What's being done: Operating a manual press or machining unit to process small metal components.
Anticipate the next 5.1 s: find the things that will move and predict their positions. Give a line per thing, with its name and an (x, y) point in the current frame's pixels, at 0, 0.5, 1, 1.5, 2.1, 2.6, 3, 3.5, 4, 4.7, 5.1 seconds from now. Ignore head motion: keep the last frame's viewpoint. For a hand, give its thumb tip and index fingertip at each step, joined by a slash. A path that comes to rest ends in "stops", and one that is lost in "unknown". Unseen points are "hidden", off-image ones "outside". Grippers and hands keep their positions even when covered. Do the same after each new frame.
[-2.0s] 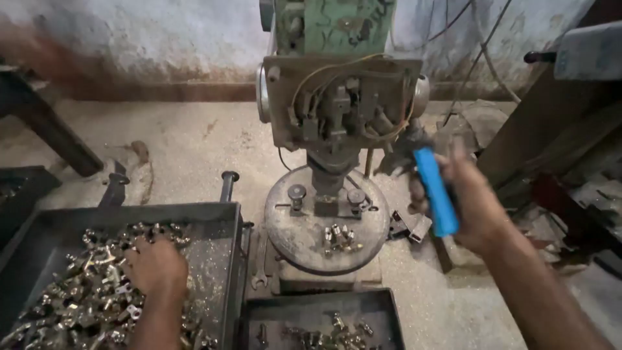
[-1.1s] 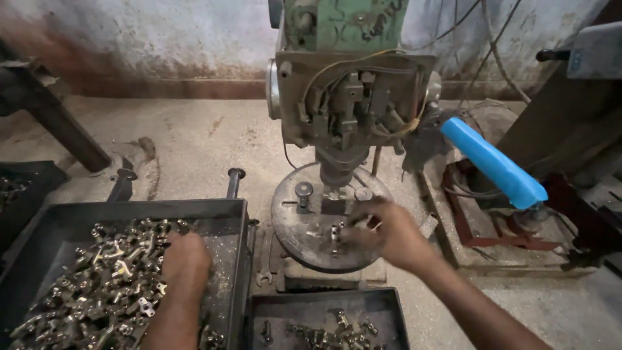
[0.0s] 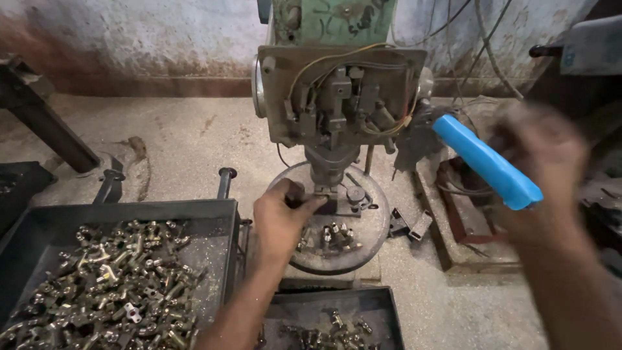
blue press lever handle: (487, 161) (429, 162) (418, 174) (493, 160) (493, 160) (432, 161) (426, 163) (489, 167) (489, 167) (489, 167) (425, 161)
small metal fitting: hidden hidden hidden (226, 191) (325, 197) (331, 194) (331, 194) (331, 194) (359, 226) hidden hidden
small metal fitting: hidden hidden hidden hidden hidden hidden hidden hidden (231, 190) (330, 196) (331, 191)
left hand: (322, 201)/(305, 197) (212, 233)/(197, 230) (199, 251)/(197, 253) (220, 191)/(221, 181) (323, 212)/(318, 202) (228, 211)/(216, 207) (190, 247)/(188, 248) (191, 245)/(187, 243) (235, 195)/(235, 184) (326, 205)/(313, 206) (206, 265)/(187, 255)
right hand: (513, 116)/(508, 131) (410, 158)/(429, 155) (392, 168)/(402, 163) (335, 211)/(341, 200) (447, 160)/(444, 158) (412, 165)/(430, 149) (409, 157)/(429, 141) (388, 196)/(377, 191) (339, 234)/(345, 222) (569, 66)/(534, 64) (405, 157)/(428, 157)

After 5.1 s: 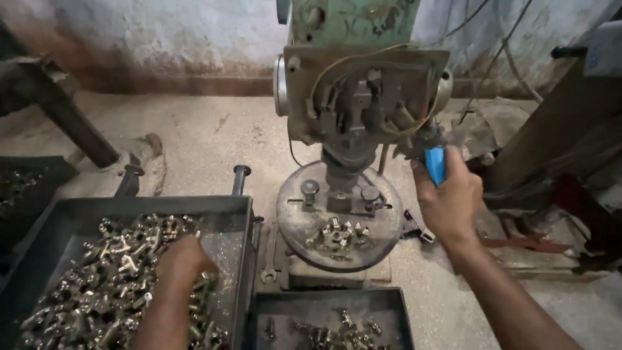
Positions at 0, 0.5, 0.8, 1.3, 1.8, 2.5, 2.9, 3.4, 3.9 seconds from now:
blue press lever handle: (435, 166) (452, 186) (528, 131) (528, 131) (475, 153) (433, 167) (503, 166) stops
small metal fitting: hidden hidden (243, 205) (331, 208) (339, 197) (339, 197) (339, 197) (340, 197) (340, 211)
small metal fitting: hidden hidden hidden hidden hidden hidden (230, 211) (307, 201) (313, 232)
left hand: (216, 264)/(198, 255) (206, 263)/(199, 253) (245, 216)/(240, 204) (322, 218)/(323, 206) (297, 192)/(292, 189) (201, 257)/(195, 256) (225, 216)/(219, 207) (309, 214)/(309, 202) (305, 240)/(308, 225)
right hand: (414, 161)/(437, 161) (427, 165)/(427, 169) (354, 222)/(355, 201) (384, 229)/(379, 219) (455, 157)/(471, 118) (417, 163)/(439, 154) (366, 209)/(361, 197) (347, 215)/(349, 203) (358, 237)/(354, 215)

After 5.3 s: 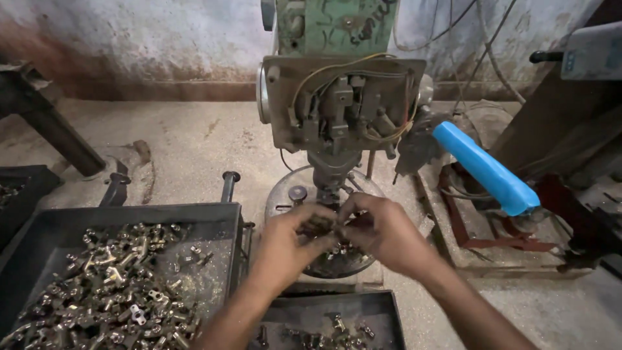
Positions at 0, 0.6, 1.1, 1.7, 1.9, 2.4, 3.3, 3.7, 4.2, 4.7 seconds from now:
blue press lever handle: (486, 167) (486, 167) (421, 165) (430, 191) (457, 186) (457, 186) (421, 171) (416, 168) (516, 118) (516, 118)
small metal fitting: (326, 224) (325, 199) (326, 196) (326, 196) (326, 196) hidden hidden hidden hidden hidden
small metal fitting: hidden hidden hidden hidden (219, 198) (315, 212) (325, 199) (325, 199) (325, 199) hidden
small metal fitting: hidden hidden hidden hidden hidden hidden hidden hidden (229, 193) (320, 212)
left hand: (335, 242)/(334, 216) (321, 200)/(306, 200) (207, 243)/(191, 233) (204, 240)/(200, 231) (215, 203)/(220, 192) (303, 227)/(305, 213) (209, 271)/(194, 261) (201, 256)/(195, 255) (229, 203)/(227, 190) (311, 226)/(311, 213)
right hand: (344, 233)/(341, 222) (513, 118)/(511, 116) (404, 163)/(426, 158) (431, 168)/(404, 175) (375, 200)/(362, 187) (355, 241)/(355, 228) (403, 167)/(424, 166) (404, 170)/(419, 159) (335, 216)/(336, 197) (402, 182)/(397, 173)

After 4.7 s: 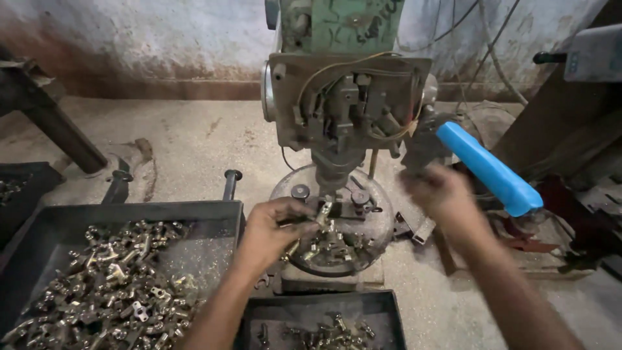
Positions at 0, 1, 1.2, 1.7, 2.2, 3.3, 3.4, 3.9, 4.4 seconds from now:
blue press lever handle: (489, 168) (417, 170) (420, 169) (525, 135) (525, 135) (466, 164) (436, 170) (418, 166) (504, 163)
small metal fitting: (324, 214) (330, 198) (330, 198) (334, 201) (367, 233) hidden hidden hidden hidden
left hand: (315, 228)/(314, 215) (191, 280)/(190, 270) (195, 281)/(192, 272) (188, 253)/(188, 254) (187, 258)/(186, 258) (302, 204)/(297, 201) (257, 206)/(249, 203) (195, 280)/(193, 271) (227, 203)/(233, 197)
right hand: (406, 185)/(401, 176) (403, 165)/(424, 157) (410, 165)/(430, 158) (341, 216)/(343, 205) (364, 246)/(363, 217) (436, 173)/(458, 134) (412, 177)/(438, 168) (402, 161)/(426, 156) (360, 217)/(353, 200)

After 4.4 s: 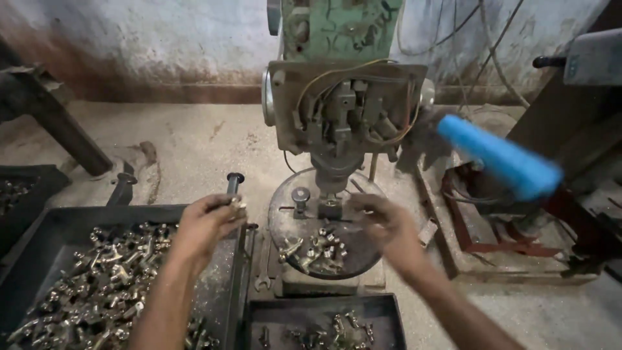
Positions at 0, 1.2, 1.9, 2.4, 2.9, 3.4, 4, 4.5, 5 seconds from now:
blue press lever handle: (499, 156) (499, 156) (417, 175) (464, 183) (464, 183) (464, 183) (427, 176) (425, 174) (486, 176)
small metal fitting: (236, 203) (324, 206) (331, 205) (331, 205) (332, 210) hidden hidden hidden hidden
left hand: (230, 206)/(236, 201) (315, 209)/(300, 206) (197, 300)/(193, 290) (203, 283)/(201, 283) (208, 236)/(203, 232) (318, 226)/(316, 218) (216, 233)/(208, 228) (212, 299)/(208, 288) (223, 209)/(228, 204)
right hand: (359, 220)/(352, 203) (541, 111)/(520, 118) (405, 170)/(424, 169) (377, 211)/(368, 202) (340, 227)/(345, 222) (429, 180)/(428, 181) (409, 178)/(428, 175) (407, 171)/(430, 163) (341, 228)/(338, 209)

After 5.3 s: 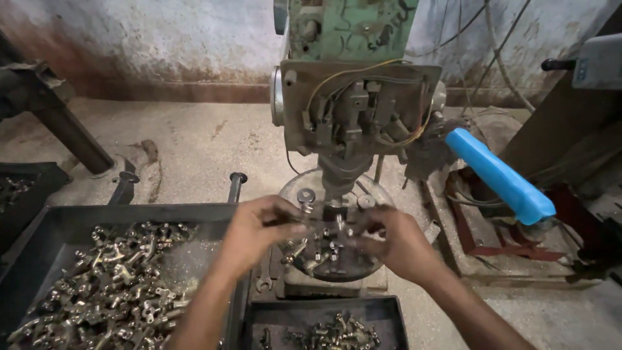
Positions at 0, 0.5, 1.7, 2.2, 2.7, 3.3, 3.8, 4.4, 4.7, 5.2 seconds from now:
blue press lever handle: (500, 175) (500, 175) (500, 175) (500, 175) (500, 175) (434, 176) (432, 176) (501, 175) stops
small metal fitting: (305, 211) hidden (337, 202) (339, 218) hidden hidden hidden hidden hidden hidden
small metal fitting: hidden hidden hidden (218, 210) (334, 207) (337, 201) (337, 201) (339, 205) hidden hidden
small pile of metal fittings: (319, 251) (319, 251) (319, 251) (319, 251) (319, 251) (319, 251) (319, 251) (319, 251) (333, 241) (344, 289)
left hand: (302, 232)/(298, 219) (331, 206)/(313, 204) (207, 276)/(207, 272) (224, 208)/(223, 205) (331, 225)/(330, 217) (211, 276)/(202, 265) (197, 303)/(191, 299) (209, 298)/(206, 300) (205, 311)/(200, 311) (209, 320)/(202, 318)
right hand: (354, 241)/(356, 231) (543, 115)/(527, 128) (413, 188)/(395, 187) (353, 240)/(356, 227) (497, 143)/(491, 142) (423, 182)/(435, 165) (416, 178)/(434, 171) (349, 218)/(355, 213) (329, 251)/(341, 221) (331, 321)/(321, 266)

